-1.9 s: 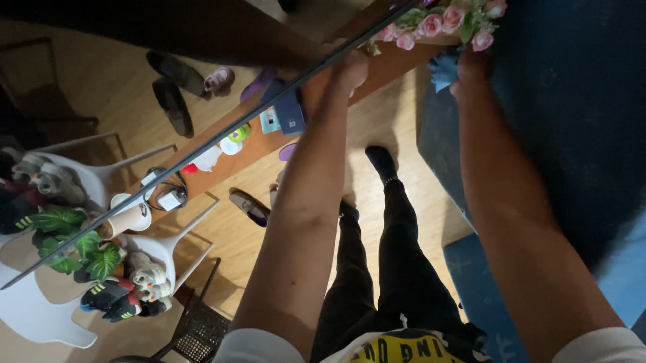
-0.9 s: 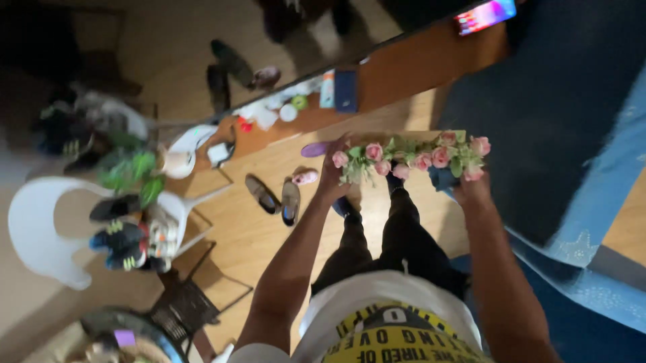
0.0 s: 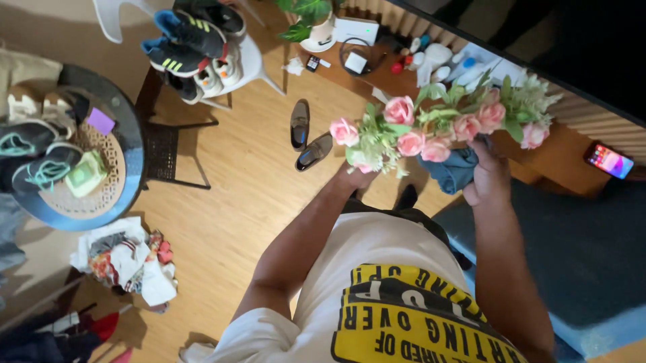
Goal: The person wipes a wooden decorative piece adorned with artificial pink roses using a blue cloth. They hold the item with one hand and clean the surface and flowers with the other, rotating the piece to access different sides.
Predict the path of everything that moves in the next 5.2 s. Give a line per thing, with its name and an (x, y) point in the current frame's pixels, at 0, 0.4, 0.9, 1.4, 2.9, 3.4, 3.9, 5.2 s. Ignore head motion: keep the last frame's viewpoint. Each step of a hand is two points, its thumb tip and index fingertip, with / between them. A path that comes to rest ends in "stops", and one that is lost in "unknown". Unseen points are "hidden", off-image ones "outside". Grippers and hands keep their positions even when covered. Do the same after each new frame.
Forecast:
wooden HOME sign with pink roses: (439, 123) (363, 83) (334, 95) (342, 94) (297, 104) (302, 115) (293, 108) (309, 114)
blue cloth: (449, 169) (468, 111) (375, 114) (364, 128) (413, 43) (368, 147) (378, 107) (340, 106)
left hand: (387, 153)/(385, 118) (354, 127)/(354, 119) (335, 134)/(327, 129) (354, 137)/(350, 137) (309, 136)/(300, 137) (293, 131)/(296, 123) (303, 118)/(302, 116) (316, 129)/(312, 130)
right hand: (469, 136)/(469, 132) (473, 122)/(489, 84) (385, 105)/(385, 89) (378, 110)/(367, 114) (415, 38)/(407, 6) (388, 127)/(375, 121) (370, 98)/(360, 87) (336, 107)/(330, 92)

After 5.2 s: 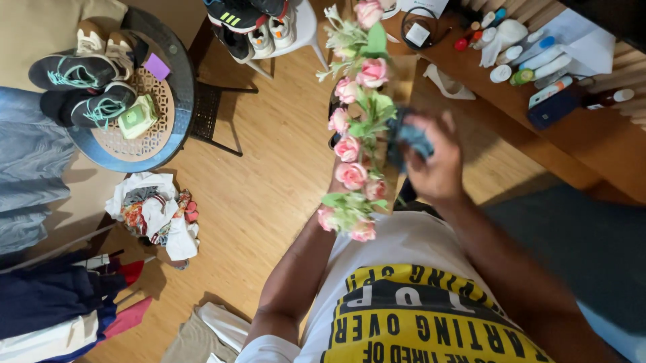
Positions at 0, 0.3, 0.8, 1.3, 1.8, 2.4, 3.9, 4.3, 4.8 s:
wooden HOME sign with pink roses: (368, 126) (373, 138) (350, 117) (323, 111) (355, 110) (373, 104) (374, 95) (374, 90) (387, 94)
blue cloth: (409, 138) (459, 95) (400, 180) (414, 146) (429, 187) (463, 130) (419, 136) (410, 136) (392, 143)
left hand: (368, 143)/(362, 141) (358, 152)/(353, 150) (356, 133)/(350, 132) (353, 125)/(342, 120) (339, 126)/(336, 120) (369, 134)/(358, 111) (381, 128)/(361, 116) (385, 128)/(363, 112) (394, 130)/(380, 109)
right hand: (404, 137)/(408, 121) (454, 85)/(471, 70) (396, 177)/(389, 160) (417, 152)/(415, 134) (430, 158)/(430, 147) (472, 133)/(485, 102) (426, 144)/(421, 121) (414, 145)/(408, 125) (400, 148)/(385, 132)

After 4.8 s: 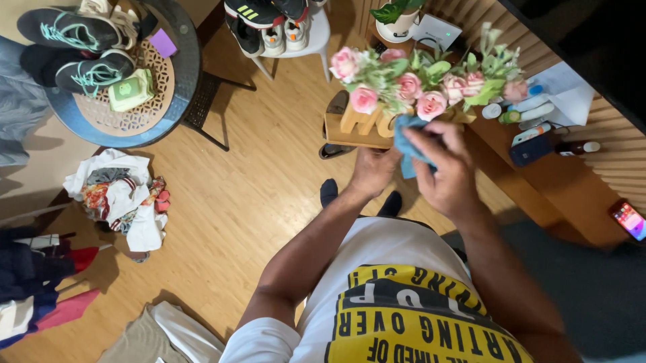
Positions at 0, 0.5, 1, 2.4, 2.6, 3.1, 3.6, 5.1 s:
wooden HOME sign with pink roses: (409, 99) (413, 96) (404, 96) (401, 100) (399, 104) (376, 98) (388, 116) (426, 117)
blue cloth: (411, 143) (405, 148) (468, 138) (367, 152) (405, 152) (469, 146) (422, 195) (513, 102)
left hand: (410, 134)/(398, 112) (408, 139)/(408, 121) (419, 143)/(407, 127) (409, 145)/(391, 112) (405, 150)/(383, 114) (357, 116)/(366, 119) (356, 112)/(373, 115) (417, 182)/(414, 138)
right hand: (417, 150)/(408, 131) (412, 153)/(400, 137) (491, 145)/(501, 112) (391, 154)/(363, 144) (428, 147)/(403, 137) (484, 152)/(481, 125) (478, 172)/(462, 173) (504, 100)/(531, 92)

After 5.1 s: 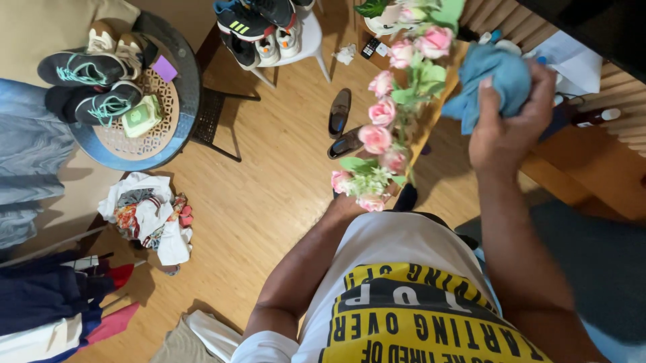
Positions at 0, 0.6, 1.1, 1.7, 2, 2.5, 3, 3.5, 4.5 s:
wooden HOME sign with pink roses: (404, 111) (417, 118) (414, 125) (392, 112) (393, 110) (397, 119) (402, 121) (398, 113) (393, 101)
blue cloth: (488, 84) (515, 63) (501, 69) (515, 95) (564, 99) (470, 103) (512, 78) (433, 106) (439, 132)
left hand: (405, 177)/(395, 133) (390, 178)/(393, 145) (397, 183)/(393, 132) (376, 161)/(369, 122) (366, 156)/(367, 122) (352, 153)/(371, 129) (355, 152)/(374, 130) (351, 151)/(375, 123) (374, 150)/(380, 124)
right hand: (479, 83)/(504, 71) (518, 61)/(523, 44) (506, 75)/(526, 43) (537, 115)/(547, 73) (618, 96)/(559, 65) (474, 106)/(475, 80) (506, 89)/(522, 50) (440, 117)/(421, 102) (464, 145)/(432, 129)

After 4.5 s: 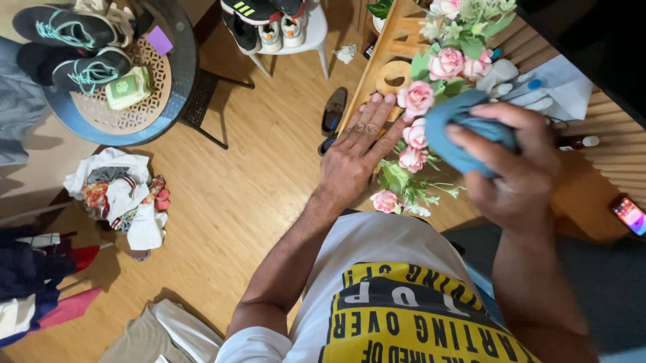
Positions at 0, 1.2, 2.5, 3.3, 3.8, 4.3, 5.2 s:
wooden HOME sign with pink roses: (419, 96) (408, 101) (426, 106) (412, 100) (416, 101) (413, 106) (379, 91)
blue cloth: (466, 131) (500, 128) (502, 128) (462, 161) (443, 165) (475, 157) (441, 176)
left hand: (389, 145)/(404, 117) (376, 149)/(398, 122) (395, 156)/(411, 130) (383, 154)/(393, 122) (397, 159)/(395, 121) (404, 170)/(390, 124) (378, 148)/(379, 153)
right hand: (489, 147)/(461, 127) (502, 155)/(479, 133) (514, 154)/(490, 125) (479, 178)/(467, 158) (463, 176)/(440, 162) (483, 175)/(471, 152) (454, 204)/(449, 172)

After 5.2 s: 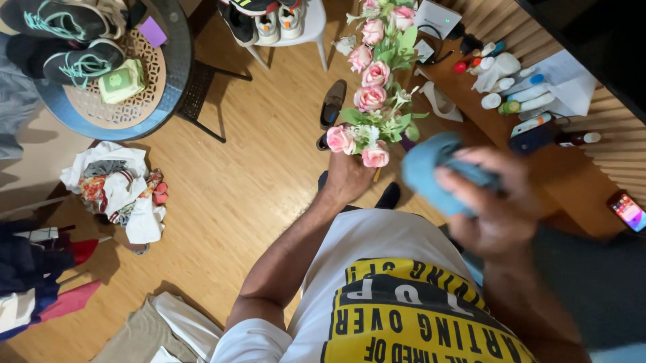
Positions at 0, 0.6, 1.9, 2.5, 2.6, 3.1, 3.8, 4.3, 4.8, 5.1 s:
wooden HOME sign with pink roses: (378, 86) (393, 82) (453, 115) (467, 120) (473, 115) (463, 115) (446, 111) (444, 111) (448, 108) (453, 116)
blue cloth: (442, 173) (450, 162) (523, 181) (496, 146) (457, 168) (449, 167) (513, 137) (460, 138) (473, 132) (522, 112)
left hand: (378, 145)/(378, 150) (394, 142)/(393, 133) (420, 176)/(424, 167) (435, 171)/(435, 171) (436, 173)/(435, 168) (438, 164)/(446, 144) (433, 161)/(434, 129) (426, 158)/(434, 140) (426, 160)/(432, 143) (428, 169)/(436, 142)
right hand: (455, 202)/(450, 170) (461, 179)/(452, 157) (528, 187)/(549, 163) (490, 157)/(504, 131) (464, 176)/(453, 157) (456, 180)/(451, 156) (527, 153)/(562, 119) (465, 149)/(462, 127) (472, 142)/(479, 113) (521, 118)/(534, 98)

